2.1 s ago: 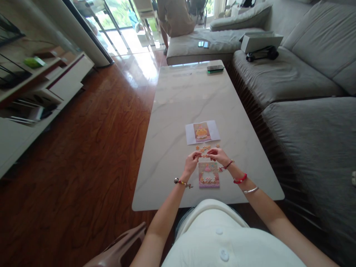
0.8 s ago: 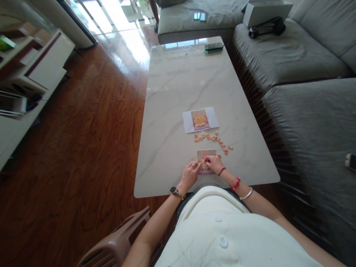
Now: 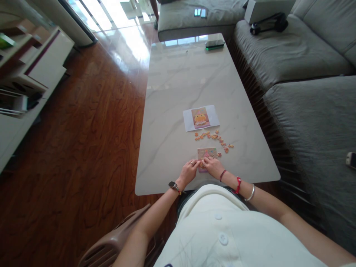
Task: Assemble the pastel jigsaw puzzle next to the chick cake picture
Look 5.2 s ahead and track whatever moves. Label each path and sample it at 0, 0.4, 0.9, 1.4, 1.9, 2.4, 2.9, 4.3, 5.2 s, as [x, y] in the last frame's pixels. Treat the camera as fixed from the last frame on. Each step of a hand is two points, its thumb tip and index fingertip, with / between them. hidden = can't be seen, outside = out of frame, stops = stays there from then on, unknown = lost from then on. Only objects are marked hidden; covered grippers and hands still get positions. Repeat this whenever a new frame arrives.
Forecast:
small orange jigsaw piece: hidden hidden hidden hidden hidden hidden [199, 150] [193, 127] [198, 160]
small pink and orange jigsaw piece: [202, 162] [203, 161] [203, 160] [207, 162] [208, 162] [207, 160] [208, 144] [210, 123] [212, 155]
left hand: [196, 167]/[202, 163] [197, 169]/[202, 164] [197, 169]/[203, 163] [196, 168]/[202, 162] [194, 172]/[202, 167] [199, 175]/[202, 171] [198, 152]/[201, 149] [193, 129]/[193, 128] [198, 163]/[199, 160]
right hand: [204, 165]/[202, 163] [205, 166]/[202, 163] [206, 166]/[202, 163] [209, 169]/[205, 165] [209, 166]/[207, 166] [209, 164]/[208, 166] [208, 145]/[207, 145] [211, 125]/[209, 125] [213, 155]/[212, 156]

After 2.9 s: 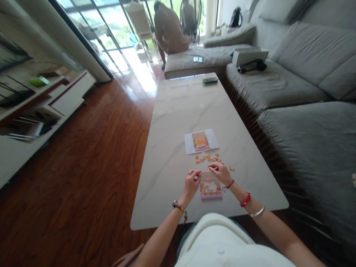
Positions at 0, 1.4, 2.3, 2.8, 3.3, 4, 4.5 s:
small orange jigsaw piece: [200, 173] [194, 150] [200, 184] [196, 152] [196, 153] [204, 185] [203, 184]
small pink and orange jigsaw piece: [209, 167] [210, 146] [214, 178] [208, 149] [208, 150] [217, 180] [230, 170]
left hand: [200, 175]/[203, 172] [194, 152]/[194, 151] [200, 187]/[201, 184] [197, 156]/[198, 154] [197, 155]/[198, 154] [204, 188]/[205, 186] [203, 187]/[205, 185]
right hand: [209, 168]/[208, 168] [211, 147]/[210, 148] [215, 178]/[214, 179] [208, 150]/[207, 151] [208, 150]/[207, 151] [217, 181]/[216, 182] [231, 173]/[229, 169]

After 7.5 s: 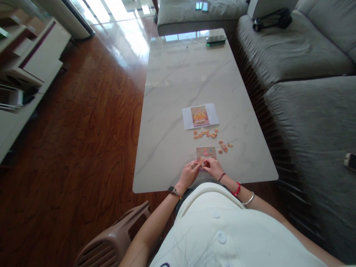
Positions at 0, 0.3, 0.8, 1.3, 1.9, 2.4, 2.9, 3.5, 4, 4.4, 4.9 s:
right hand: [203, 166]/[203, 165] [204, 165]/[203, 165] [205, 165]/[203, 165] [202, 162]/[200, 163] [204, 167]/[202, 166] [206, 169]/[201, 164] [205, 169]/[201, 167] [208, 171]/[203, 166] [208, 172]/[203, 166] [231, 164]/[227, 157] [210, 164]/[208, 163]

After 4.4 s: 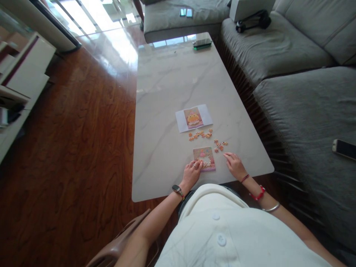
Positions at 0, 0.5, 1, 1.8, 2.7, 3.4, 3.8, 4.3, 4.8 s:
small yellow jigsaw piece: hidden hidden hidden hidden hidden [203, 134] [203, 134] [205, 134] [203, 154]
right hand: [228, 162]/[224, 155] [208, 164]/[206, 163] [206, 163]/[206, 162] [204, 165]/[207, 164] [203, 164]/[205, 165] [202, 161]/[203, 163] [219, 153]/[219, 154] [206, 137]/[205, 134] [204, 156]/[204, 155]

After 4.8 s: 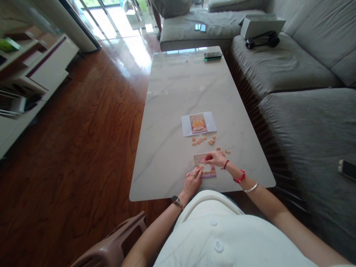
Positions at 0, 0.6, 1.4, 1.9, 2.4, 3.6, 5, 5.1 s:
small yellow jigsaw piece: [205, 159] [205, 164] [204, 165] [205, 167] [205, 166] [202, 164] hidden hidden
left hand: [200, 179]/[202, 171] [200, 178]/[202, 172] [200, 179]/[203, 172] [200, 179]/[203, 172] [200, 179]/[203, 172] [203, 178]/[204, 169] [201, 158]/[203, 158] [199, 160]/[200, 159]
right hand: [205, 161]/[205, 161] [206, 165]/[204, 165] [205, 167]/[203, 168] [206, 168]/[204, 168] [207, 167]/[205, 168] [204, 165]/[203, 166] [217, 159]/[217, 158] [216, 159]/[216, 158]

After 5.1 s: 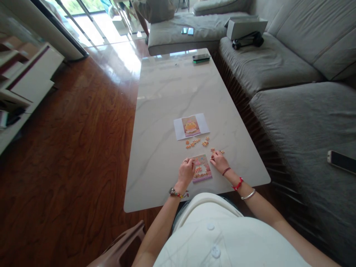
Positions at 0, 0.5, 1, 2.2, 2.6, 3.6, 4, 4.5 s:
small pink jigsaw piece: [211, 160] [211, 160] [208, 164] [209, 165] [215, 166] stops
left hand: [193, 163]/[195, 162] [192, 175]/[193, 173] [194, 175]/[195, 170] [193, 174]/[194, 169] [192, 173]/[193, 168] [189, 173]/[188, 164] [194, 169]/[195, 159] [193, 169]/[193, 160]
right hand: [211, 160]/[211, 159] [213, 162]/[209, 157] [209, 167]/[207, 166] [211, 169]/[207, 164] [217, 167]/[214, 164] [222, 162]/[223, 164] stops

